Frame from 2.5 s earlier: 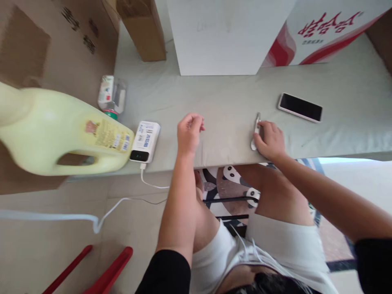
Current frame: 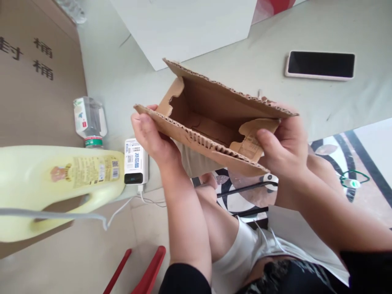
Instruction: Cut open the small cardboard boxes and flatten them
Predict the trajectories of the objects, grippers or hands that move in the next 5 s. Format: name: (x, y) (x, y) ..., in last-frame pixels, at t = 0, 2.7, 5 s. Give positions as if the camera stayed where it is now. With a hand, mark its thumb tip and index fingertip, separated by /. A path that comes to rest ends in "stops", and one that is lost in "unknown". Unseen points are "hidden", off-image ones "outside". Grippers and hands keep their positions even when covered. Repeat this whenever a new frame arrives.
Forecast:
small brown cardboard box with torn tape: (211, 123) (212, 102) (189, 115)
white utility knife: (260, 95) hidden (270, 175)
right hand: (257, 133)/(262, 109) (244, 113)/(252, 67) (233, 156)/(227, 145)

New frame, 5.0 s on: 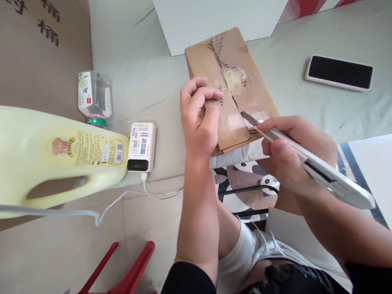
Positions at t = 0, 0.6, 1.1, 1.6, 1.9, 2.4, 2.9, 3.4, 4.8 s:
small brown cardboard box with torn tape: (232, 90) (234, 90) (236, 91) (256, 89) (317, 85) (289, 94) (270, 107) (279, 107) (247, 128)
white utility knife: (312, 163) (324, 162) (364, 131) (295, 111) (294, 108) stops
left hand: (213, 92)/(219, 103) (216, 90)/(221, 103) (208, 96)/(215, 100) (239, 111)/(231, 102) (301, 159)/(288, 94) (287, 135)/(248, 123) (243, 149)/(220, 144) (232, 149)/(223, 138) (170, 181)/(189, 156)
right hand: (269, 141)/(256, 133) (273, 135)/(253, 133) (312, 115)/(304, 102) (292, 120)/(285, 91) (308, 120)/(293, 97) (305, 125)/(286, 120) (307, 125)/(290, 117) (348, 139)/(311, 110) (326, 115)/(311, 111)

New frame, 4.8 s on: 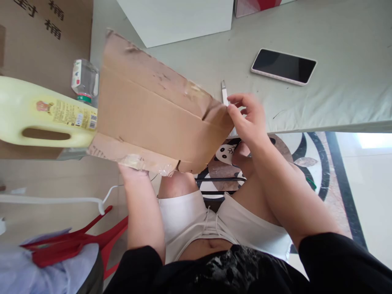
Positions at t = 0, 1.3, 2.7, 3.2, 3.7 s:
small brown cardboard box with torn tape: (159, 110) (250, 8) hidden hidden hidden
left hand: (100, 141)/(126, 129) (136, 111)/(157, 107) (146, 103)/(161, 105) (127, 105)/(145, 111) (111, 111)/(132, 117)
right hand: (227, 105)/(225, 103) (275, 95)/(272, 114) unknown

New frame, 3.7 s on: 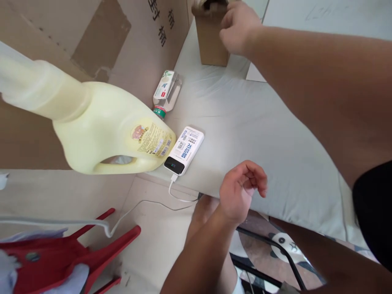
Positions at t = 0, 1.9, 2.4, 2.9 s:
small brown cardboard box: hidden (362, 181) (334, 175) (295, 163)
left hand: (243, 166)/(263, 181) (327, 213)/(285, 155) (346, 167)/(325, 180) (340, 169)/(313, 125)

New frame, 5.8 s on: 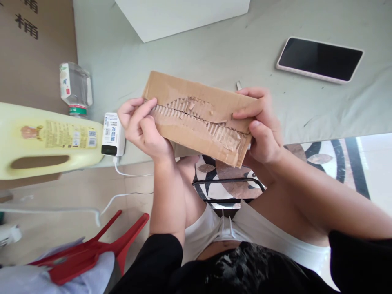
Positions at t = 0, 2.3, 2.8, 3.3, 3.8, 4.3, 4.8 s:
small brown cardboard box: (197, 118) (204, 46) (201, 82) stops
white utility knife: (239, 87) (239, 87) (239, 87) (239, 87) (239, 87) (239, 87) (240, 109)
right hand: (250, 127)/(221, 111) (246, 119)/(239, 80) (239, 125)/(222, 106) (238, 124)/(223, 107) (239, 123)/(223, 106) (248, 120)/(225, 97) (237, 116)/(239, 97)

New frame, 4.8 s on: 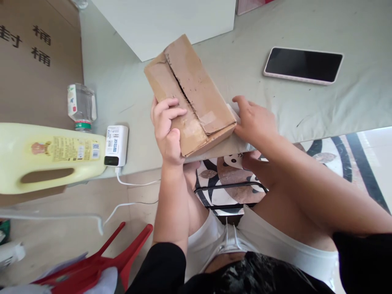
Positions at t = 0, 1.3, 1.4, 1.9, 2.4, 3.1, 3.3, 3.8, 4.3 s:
small brown cardboard box: (190, 96) (192, 94) (191, 95) (191, 94) (191, 94) (192, 95) (191, 93) (185, 91) (175, 95)
white utility knife: (234, 114) (250, 163) (247, 163) (250, 160) (253, 153) (256, 111) (244, 117) stops
left hand: (176, 129)/(183, 117) (180, 118)/(188, 114) (178, 121)/(188, 115) (180, 118)/(186, 115) (181, 117)/(187, 114) (186, 144)/(178, 111) (213, 156)/(179, 112) (168, 140)/(134, 131) (160, 137)/(135, 125)
right hand: (232, 121)/(232, 104) (225, 152)/(225, 148) (223, 150)/(224, 148) (225, 148)/(226, 145) (224, 142)/(228, 140) (239, 117)/(240, 99) (222, 130)/(227, 104) (220, 129)/(227, 106) (220, 132)/(226, 108)

